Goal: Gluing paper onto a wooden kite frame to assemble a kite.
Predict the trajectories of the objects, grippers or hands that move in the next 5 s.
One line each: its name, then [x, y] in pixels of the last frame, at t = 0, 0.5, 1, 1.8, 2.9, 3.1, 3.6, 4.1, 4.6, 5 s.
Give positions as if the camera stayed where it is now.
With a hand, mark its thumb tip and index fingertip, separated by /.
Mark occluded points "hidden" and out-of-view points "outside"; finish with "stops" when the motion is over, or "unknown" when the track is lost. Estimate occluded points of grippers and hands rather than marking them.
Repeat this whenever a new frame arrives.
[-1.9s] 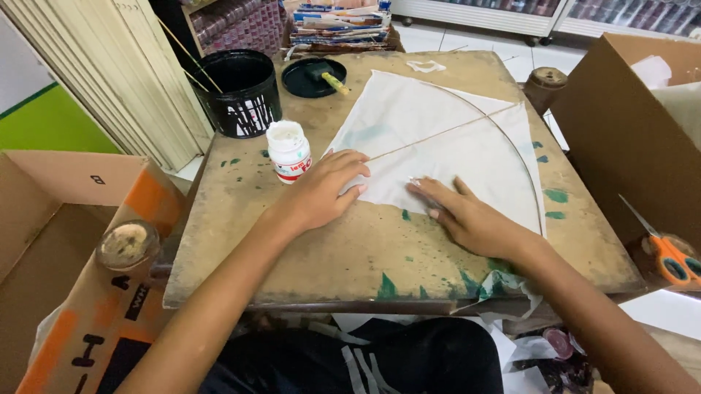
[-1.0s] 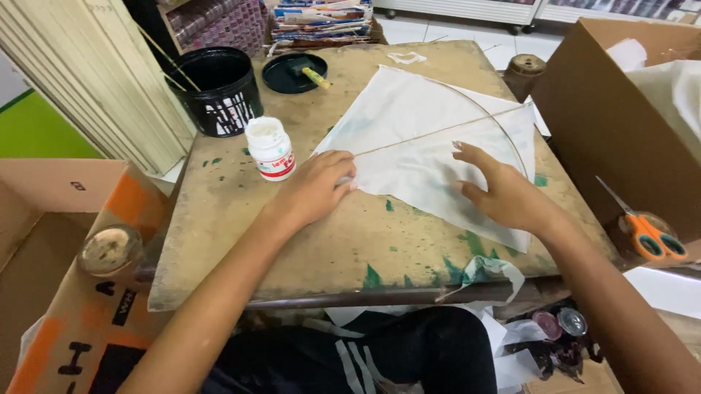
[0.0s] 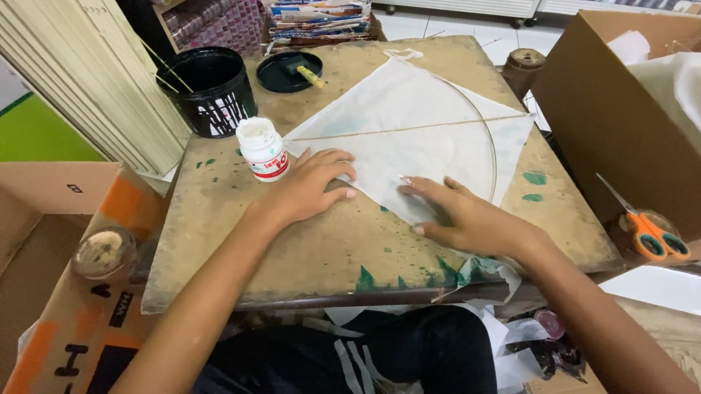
white paper kite with wooden frame: [416, 134] [415, 134] [413, 131] [427, 135] [447, 128] stops
white glue jar with red label: [263, 151] [263, 151] [263, 151] [263, 151] [263, 151] [263, 147] [265, 145] [276, 154] [285, 159] [285, 160]
left hand: [349, 192]/[354, 180] [345, 177]/[348, 177] [339, 180]/[347, 167] [343, 190]/[347, 168] [242, 136]/[243, 113] [267, 152]/[250, 108] [280, 169]/[257, 122] [280, 177]/[276, 131] [284, 180]/[285, 139] [285, 181]/[286, 140]
right hand: [414, 229]/[395, 180] [423, 227]/[401, 182] [404, 215]/[377, 183] [409, 200]/[407, 163] [304, 119]/[284, 89] [285, 112]/[260, 89] [303, 149]/[279, 137] [316, 176]/[290, 162] [318, 187]/[291, 176] [320, 177]/[300, 175]

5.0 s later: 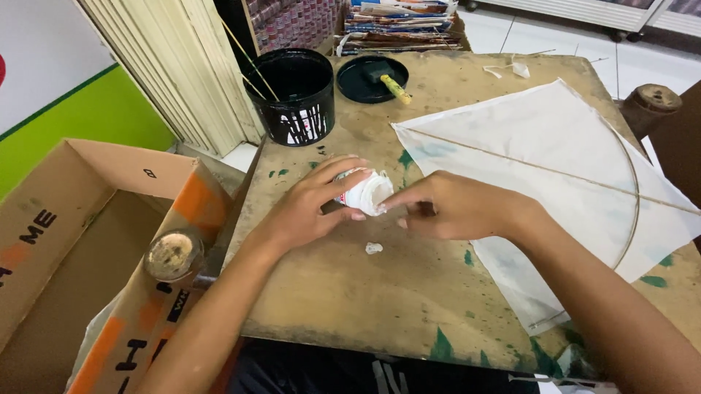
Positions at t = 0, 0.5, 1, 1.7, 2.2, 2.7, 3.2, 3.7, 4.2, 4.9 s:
white paper kite with wooden frame: [551, 176] [551, 176] [551, 176] [551, 176] [567, 185] [602, 200] [591, 192] stops
white glue jar with red label: [365, 190] [364, 189] [362, 185] [330, 165] [319, 167] stops
left hand: [362, 216]/[372, 173] [361, 212]/[372, 171] [359, 209]/[365, 164] [331, 178]/[312, 129] [389, 204]/[386, 162] [427, 226]/[419, 187] [419, 222]/[414, 183] [422, 220]/[415, 185] [422, 215]/[414, 186] [424, 215]/[415, 187]
right hand: [405, 221]/[379, 211] [406, 227]/[376, 211] [413, 227]/[375, 200] [409, 185]/[392, 145] [449, 229]/[438, 184] [492, 257]/[472, 213] [438, 221]/[432, 186] [437, 226]/[427, 197] [441, 226]/[431, 191] [485, 253]/[478, 216]

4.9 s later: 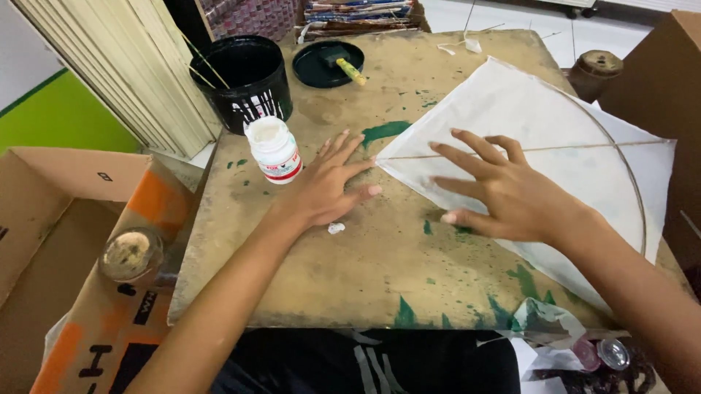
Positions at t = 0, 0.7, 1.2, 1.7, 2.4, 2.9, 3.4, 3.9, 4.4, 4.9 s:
white paper kite with wooden frame: [537, 155] [542, 156] [547, 160] [546, 159] [542, 162] [543, 162] [543, 163] [546, 162] [544, 162] [549, 167]
left hand: [382, 189]/[375, 165] [383, 190]/[374, 166] [386, 189]/[374, 166] [384, 186]/[373, 162] [383, 187]/[371, 165] [383, 184]/[373, 164] [381, 185]/[373, 165] [382, 185]/[373, 165] [380, 184]/[373, 164] [413, 214]/[411, 179]
right hand: [443, 221]/[436, 187] [413, 220]/[403, 185] [471, 251]/[456, 216] [441, 249]/[432, 194] [463, 253]/[459, 205] [395, 190]/[387, 171] [409, 173]/[400, 178] [388, 193]/[384, 175] [470, 225]/[440, 199] [476, 263]/[454, 219]

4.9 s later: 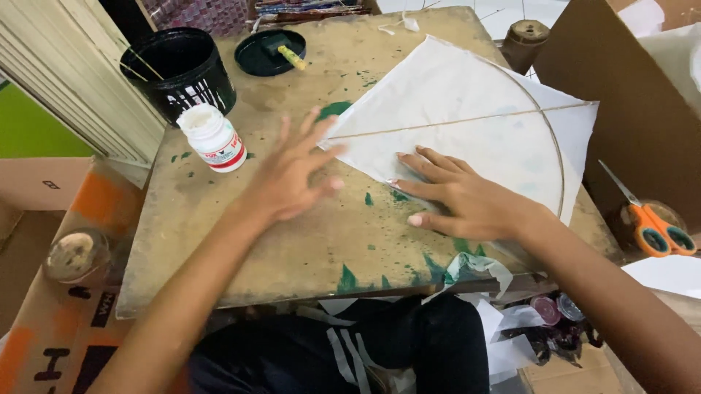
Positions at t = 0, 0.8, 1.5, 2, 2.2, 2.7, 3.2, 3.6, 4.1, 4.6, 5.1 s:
white paper kite with wooden frame: [469, 127] [469, 127] [464, 128] [451, 122] stops
white glue jar with red label: [214, 139] [214, 139] [214, 139] [214, 139] [214, 136] [236, 141] [232, 152] [236, 154] stops
left hand: [347, 183]/[349, 152] [382, 193]/[367, 167] [317, 162]/[311, 120] [178, 133]/[164, 108] [203, 140]/[188, 116] [240, 162]/[216, 113] [226, 175]/[222, 134] stops
right hand: [407, 222]/[390, 186] [436, 235]/[425, 206] [390, 191]/[377, 148] [235, 141]/[217, 111] [215, 138]/[201, 115] [253, 152]/[224, 114] [267, 172]/[247, 161] [274, 178]/[273, 182] [269, 178]/[258, 178] [271, 178]/[247, 171] [268, 193]/[239, 183]

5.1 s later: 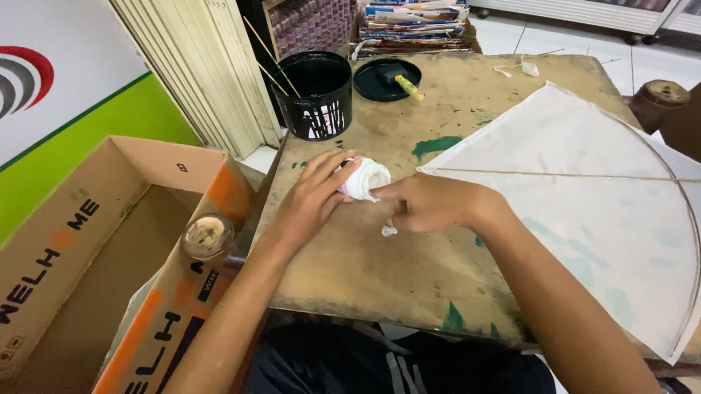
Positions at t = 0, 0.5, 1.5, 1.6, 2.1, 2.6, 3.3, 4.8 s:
white paper kite with wooden frame: [585, 184] [585, 184] [579, 183] [579, 185] [574, 182] [576, 181] [554, 167] [554, 168]
white glue jar with red label: [365, 178] [337, 167] stops
left hand: [354, 197]/[363, 162] [345, 187]/[305, 125] [458, 217]/[471, 198] [449, 212]/[462, 193] [444, 201]/[454, 183] [428, 192]/[438, 175] [435, 177]/[439, 163] [460, 196]/[451, 181]
right hand: [396, 222]/[364, 206] [419, 174]/[388, 142] [533, 233]/[521, 188] [534, 226]/[523, 182] [500, 214]/[486, 181] [514, 220]/[497, 183] [492, 195]/[478, 162] [478, 254]/[480, 207]

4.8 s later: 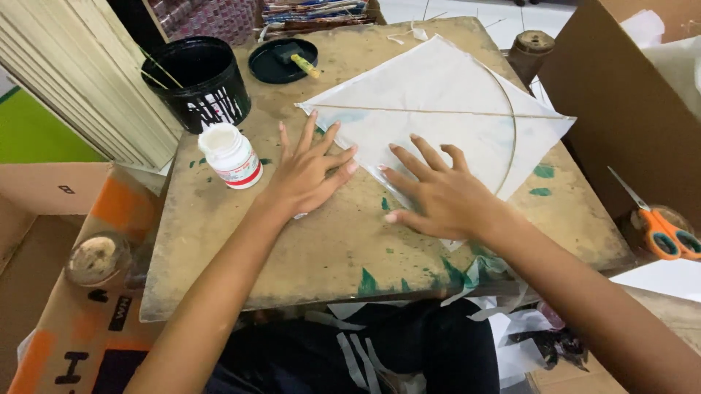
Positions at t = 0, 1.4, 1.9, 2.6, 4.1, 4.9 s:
white paper kite with wooden frame: [438, 123] [435, 121] [422, 107] [428, 111] [444, 105] [419, 99]
left hand: [360, 164]/[356, 152] [354, 164]/[352, 140] [343, 158]/[344, 125] [418, 204]/[424, 165] [411, 176]/[439, 160] [381, 172]/[409, 156]
right hand: [386, 218]/[385, 172] [445, 244]/[436, 189] [460, 225]/[445, 174] [454, 248]/[443, 202] [487, 222]/[476, 167] [510, 159]/[493, 118]

